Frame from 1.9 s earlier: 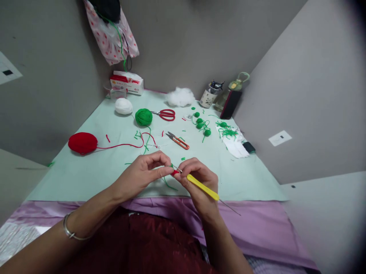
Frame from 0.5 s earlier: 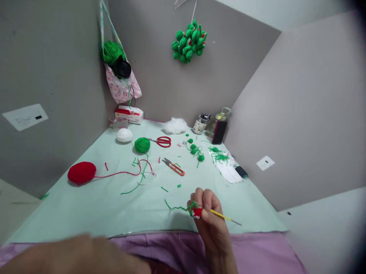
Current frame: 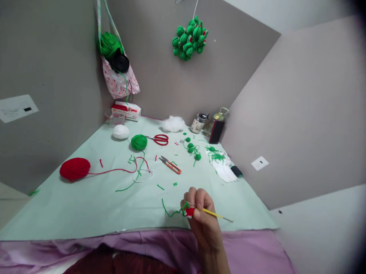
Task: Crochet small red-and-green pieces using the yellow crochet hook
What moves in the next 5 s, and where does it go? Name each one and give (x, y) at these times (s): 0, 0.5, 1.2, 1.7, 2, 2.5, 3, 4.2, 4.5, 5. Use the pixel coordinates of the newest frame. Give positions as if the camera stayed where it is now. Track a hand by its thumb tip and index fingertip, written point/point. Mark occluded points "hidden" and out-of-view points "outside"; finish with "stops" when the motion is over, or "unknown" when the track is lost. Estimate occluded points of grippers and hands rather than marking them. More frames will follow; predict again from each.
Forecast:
yellow crochet hook: (209, 212) (211, 210) (206, 210) (203, 211) (195, 216) (184, 206) (175, 197) (182, 193) (175, 197) (180, 192)
small red-and-green crochet piece: (188, 211) (188, 205) (180, 197) (176, 197) (173, 194) (162, 194) (160, 191) (163, 181) stops
right hand: (193, 213)/(199, 213) (192, 207)/(199, 209) (181, 198)/(190, 202) (183, 194)/(181, 194) (177, 197)/(174, 193) (170, 193)/(169, 196) (166, 187)/(165, 191) (167, 180)/(166, 180) (162, 184)/(161, 181) (163, 183)/(160, 181)

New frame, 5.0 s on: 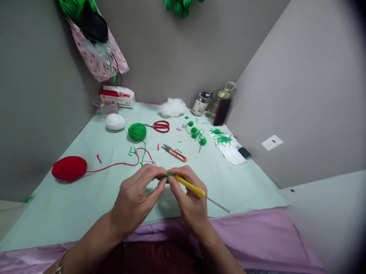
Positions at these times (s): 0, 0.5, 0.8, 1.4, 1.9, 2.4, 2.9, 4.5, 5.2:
yellow crochet hook: (190, 186) (200, 190) (197, 202) (192, 223) (205, 213) (190, 244) (205, 248) (182, 234) (198, 225)
small red-and-green crochet piece: (169, 177) (168, 180) (168, 183) (166, 186) (161, 187) (165, 189) (169, 185) (168, 181) (167, 192)
left hand: (165, 179)/(168, 177) (165, 176)/(167, 178) (167, 176)/(162, 181) (171, 187)/(174, 190) (170, 189)/(169, 164) (172, 187)/(166, 161) (170, 185)/(165, 159) (169, 181)/(163, 161) (173, 192)/(176, 169)
right hand: (170, 177)/(166, 176) (173, 181)/(169, 178) (175, 186)/(168, 181) (171, 195)/(163, 191) (178, 198)/(165, 197) (173, 203)/(163, 203) (180, 208)/(171, 198) (169, 203)/(158, 201) unknown

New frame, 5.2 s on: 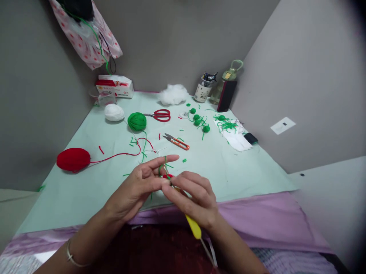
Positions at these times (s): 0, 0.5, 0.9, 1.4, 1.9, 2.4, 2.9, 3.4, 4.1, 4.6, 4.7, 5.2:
yellow crochet hook: (199, 209) (213, 202) (212, 184) (208, 169) (211, 181) (205, 165) (200, 160) (196, 162) (199, 161) (202, 161) (201, 161) (208, 156)
small red-and-green crochet piece: (167, 178) (163, 173) (166, 173) (169, 177) (173, 177) (172, 181) (177, 190) (180, 195) (181, 194) (184, 196) (184, 195) (185, 188)
left hand: (173, 178)/(176, 156) (165, 173)/(170, 152) (171, 174)/(171, 152) (172, 175)/(174, 155) (175, 174)/(175, 160) (172, 174)/(174, 160) (176, 180)/(179, 168) (178, 188)/(184, 165) (179, 184)/(180, 164) (182, 192)/(185, 166) (182, 192)/(186, 168) (183, 185)/(176, 168)

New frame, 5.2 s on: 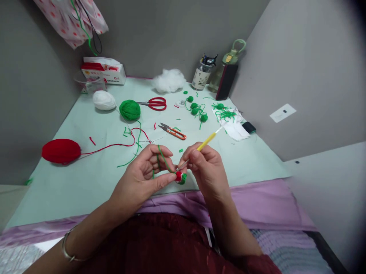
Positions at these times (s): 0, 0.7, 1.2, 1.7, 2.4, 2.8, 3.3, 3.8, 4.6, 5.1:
yellow crochet hook: (205, 143) (207, 163) (206, 170) (204, 177) (204, 164) (206, 167) (203, 160) (203, 158) (209, 153) (230, 166)
small red-and-green crochet piece: (180, 177) (172, 170) (168, 165) (165, 161) (169, 168) (170, 166) (169, 167) (168, 171) (169, 173) (165, 170)
left hand: (179, 174)/(171, 157) (173, 165)/(173, 147) (166, 158)/(168, 141) (171, 162)/(162, 138) (170, 164)/(171, 140) (173, 169)/(172, 152) (168, 160)/(168, 141) (168, 163)/(165, 136) (171, 169)/(160, 131) (168, 166)/(162, 137)
right hand: (191, 150)/(186, 160) (187, 162)/(180, 162) (181, 165)/(173, 163) (180, 165)/(172, 161) (182, 163)/(175, 163) (179, 162)/(175, 162) (182, 161)/(177, 161) (185, 159)/(181, 159) (190, 159)/(183, 163) (202, 158)/(194, 156)

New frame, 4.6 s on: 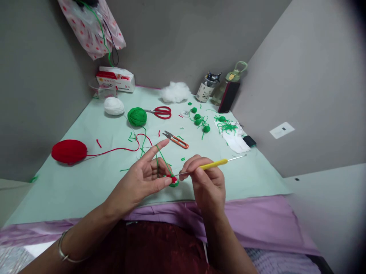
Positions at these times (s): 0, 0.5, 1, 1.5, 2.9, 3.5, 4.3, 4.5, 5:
yellow crochet hook: (213, 164) (233, 179) (218, 189) (216, 188) (218, 185) (212, 188) (208, 182) (207, 174) (206, 173)
left hand: (175, 177)/(166, 140) (172, 174)/(168, 145) (172, 171)/(168, 147) (174, 172)/(161, 137) (173, 172)/(170, 171) (175, 174)/(174, 159) (175, 183)/(160, 139) (174, 178)/(159, 139) (175, 171)/(157, 135)
right hand: (195, 169)/(188, 173) (206, 169)/(199, 167) (190, 180)/(181, 178) (189, 179)/(180, 179) (193, 176)/(183, 176) (185, 175)/(178, 173) (183, 175)/(176, 175) (187, 173)/(182, 173) (187, 171)/(182, 171)

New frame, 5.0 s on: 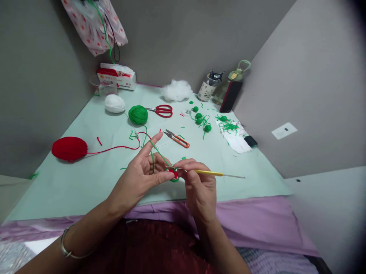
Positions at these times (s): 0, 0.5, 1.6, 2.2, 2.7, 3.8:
yellow crochet hook: (208, 173) (210, 175) (207, 160) (218, 166) (208, 216) (214, 217)
small red-and-green crochet piece: (174, 175) (174, 174) (184, 181) (185, 174) (182, 175) (172, 165)
left hand: (176, 171)/(158, 133) (177, 172)/(155, 132) (165, 152)/(160, 173) (183, 172)/(186, 170) (185, 173)/(185, 151) (168, 169)/(173, 149)
right hand: (189, 170)/(183, 170) (189, 171)/(184, 172) (198, 165)/(191, 169) (201, 167)/(197, 169) (184, 184)/(180, 177) (187, 190)/(177, 182)

